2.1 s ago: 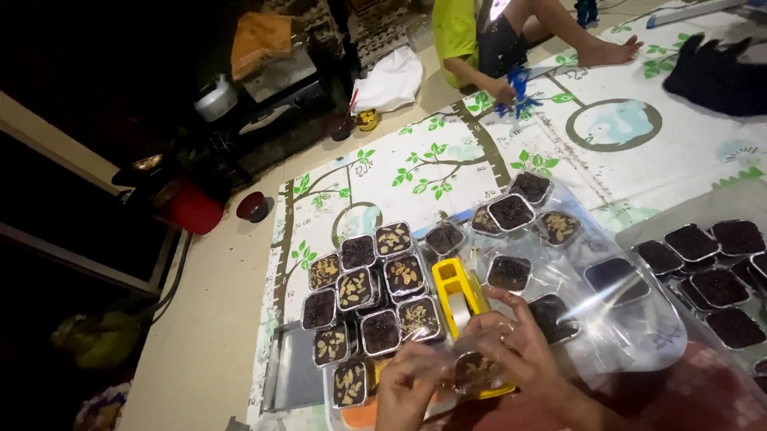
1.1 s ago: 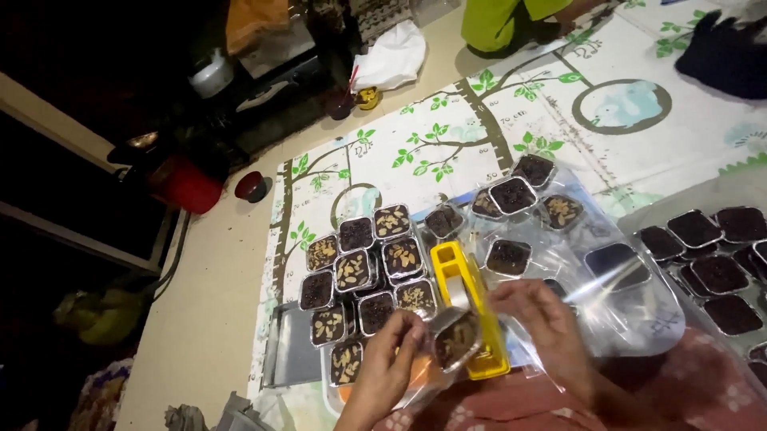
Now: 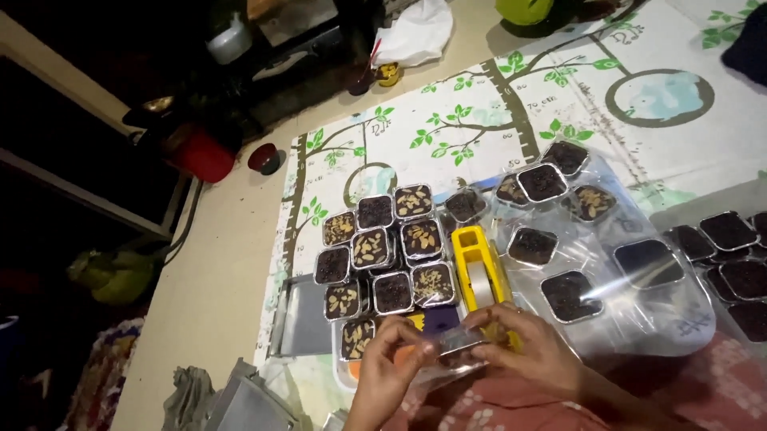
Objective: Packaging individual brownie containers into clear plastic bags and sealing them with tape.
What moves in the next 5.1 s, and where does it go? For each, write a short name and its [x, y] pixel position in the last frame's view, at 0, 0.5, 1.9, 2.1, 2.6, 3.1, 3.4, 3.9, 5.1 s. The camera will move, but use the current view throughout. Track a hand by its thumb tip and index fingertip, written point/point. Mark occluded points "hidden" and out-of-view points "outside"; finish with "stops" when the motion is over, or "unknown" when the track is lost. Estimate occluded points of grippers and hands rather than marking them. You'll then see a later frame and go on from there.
almond brownie in foil cup with clear plastic bag: [460, 347] [465, 356] [473, 345] [476, 346] [480, 348] [496, 389] [465, 349] [410, 356] [416, 366]
left hand: [435, 351]/[427, 355] [431, 355]/[429, 359] [447, 352]/[446, 356] [444, 345]/[444, 355] [449, 354]/[442, 357] [450, 353]/[451, 354] [435, 351]/[435, 356] [397, 370]/[394, 361] [397, 375]/[392, 381]
right hand: [479, 356]/[467, 330] [513, 321]/[491, 321] [503, 349]/[507, 352] [507, 350]/[510, 353] [510, 352]/[517, 355] [510, 341]/[503, 339] [483, 370]/[480, 343] [437, 357]/[435, 355] [432, 360]/[431, 343]

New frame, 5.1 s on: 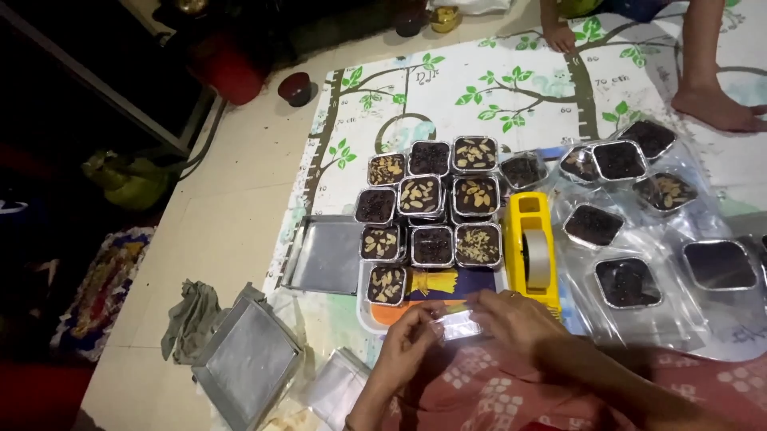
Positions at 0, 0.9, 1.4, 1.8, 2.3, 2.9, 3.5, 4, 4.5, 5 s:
almond brownie in foil cup with clear plastic bag: [458, 324] [492, 333] [468, 319] [523, 365] [511, 340] [511, 348] [514, 370] [537, 380] [539, 379] [540, 369]
left hand: [440, 329]/[433, 334] [460, 330]/[456, 331] [438, 319]/[442, 328] [492, 342]/[504, 329] [477, 330]/[493, 320] [471, 327]/[479, 329] [494, 347]/[489, 357] [509, 357]/[502, 365] [510, 359]/[505, 361] [505, 346]/[507, 350]
right hand: [475, 322]/[473, 306] [522, 324]/[518, 324] [602, 323]/[602, 304] [536, 325]/[545, 303] [548, 302]/[547, 313] [544, 343]/[539, 334] [569, 370]/[570, 370] [578, 362]/[535, 339] [589, 372]/[585, 352] [563, 385]/[546, 367]

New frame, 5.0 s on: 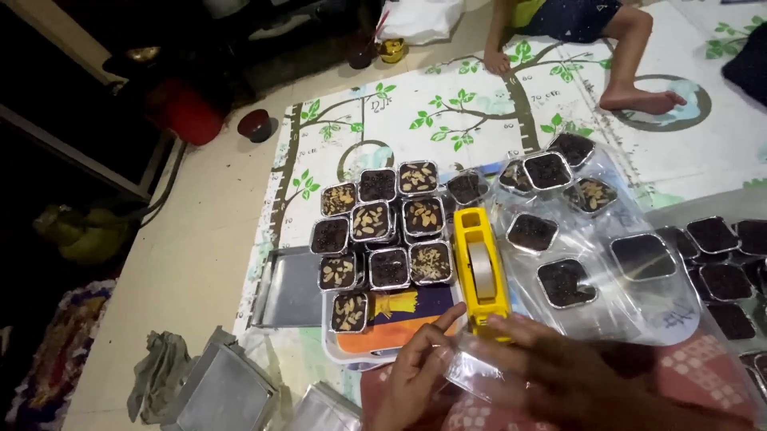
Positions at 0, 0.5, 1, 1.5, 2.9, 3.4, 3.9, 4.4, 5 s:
almond brownie in foil cup with clear plastic bag: [482, 372] [476, 375] [489, 337] [537, 347] [500, 323] [510, 329] [469, 321] [485, 328] [514, 331]
left hand: [448, 355]/[451, 358] [443, 355]/[444, 358] [454, 317]/[469, 316] [475, 329]/[467, 283] [484, 332]/[473, 302] [501, 336]/[495, 311] [463, 322]/[449, 294] [479, 330]/[466, 299] [512, 337]/[522, 320]
right hand: [505, 384]/[485, 369] [501, 374]/[466, 345] [521, 360]/[510, 348] [556, 340]/[535, 320] [517, 338]/[529, 318] [520, 343]/[516, 297] unknown

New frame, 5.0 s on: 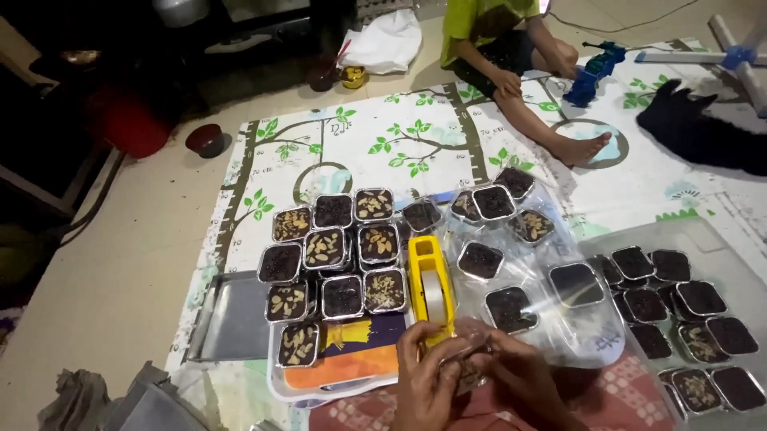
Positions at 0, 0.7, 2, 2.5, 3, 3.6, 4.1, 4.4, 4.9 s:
almond brownie in foil cup with clear plastic bag: [459, 358] [463, 393] outside outside [466, 418] [460, 402] [459, 401] [462, 408] [463, 414]
left hand: [457, 365]/[466, 347] [452, 376]/[461, 362] [470, 426]/[479, 414] outside [447, 415]/[444, 418] [442, 394]/[424, 369] outside/[464, 391] outside/[474, 379] [453, 419]/[464, 398]
right hand: [474, 364]/[464, 330] [465, 379]/[452, 360] [487, 420]/[485, 418] outside outside/[476, 413] [475, 406]/[468, 402] [480, 396]/[466, 389] [483, 395]/[472, 389] [480, 403]/[483, 407]

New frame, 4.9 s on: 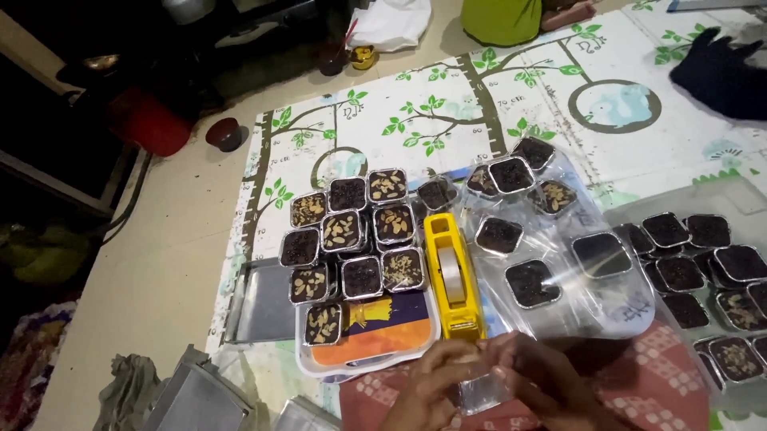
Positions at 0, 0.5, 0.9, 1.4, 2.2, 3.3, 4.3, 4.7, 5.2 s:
almond brownie in foil cup with clear plastic bag: [483, 389] [478, 398] [475, 357] [472, 347] [473, 343] [418, 344] [435, 343] [436, 339] [439, 346]
left hand: [474, 394]/[484, 374] [484, 395]/[486, 394] [448, 355]/[441, 334] [475, 384]/[459, 348] [463, 361]/[446, 323] [407, 374]/[421, 352] [426, 372]/[423, 343] [444, 376]/[435, 348] [431, 379]/[424, 355]
right hand: [499, 379]/[503, 383] [499, 389]/[495, 384] [493, 386]/[501, 378] [487, 380]/[498, 377] [474, 372]/[482, 335] [468, 310]/[462, 317] [493, 359]/[487, 348] [441, 358]/[456, 355] [494, 315]/[505, 307]

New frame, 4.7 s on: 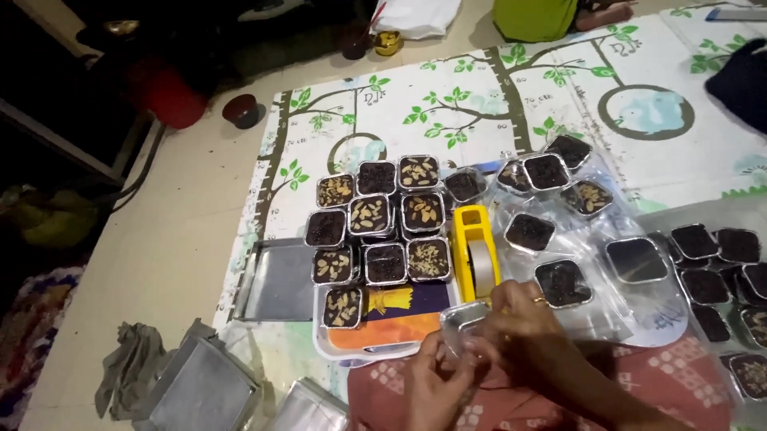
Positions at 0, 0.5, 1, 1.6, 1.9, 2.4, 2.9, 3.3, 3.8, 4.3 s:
almond brownie in foil cup with clear plastic bag: [465, 328] [463, 337] [488, 360] [505, 380] [496, 380] [463, 335] [464, 332] [458, 333] [445, 340] [429, 324]
left hand: [472, 365]/[462, 338] [455, 368]/[447, 344] [481, 390]/[475, 349] [498, 410]/[505, 346] [499, 403]/[502, 353] [461, 364]/[455, 340] [471, 365]/[458, 335] [456, 365]/[447, 345] [437, 361]/[438, 337] [412, 345]/[455, 337]
right hand: [472, 347]/[487, 345] [521, 308]/[532, 301] [482, 301]/[491, 315] [490, 330]/[491, 339] [494, 354]/[492, 358] [498, 373]/[499, 369] [476, 356]/[472, 351] [466, 354]/[503, 349] [497, 318]/[505, 320] [485, 308]/[490, 317]

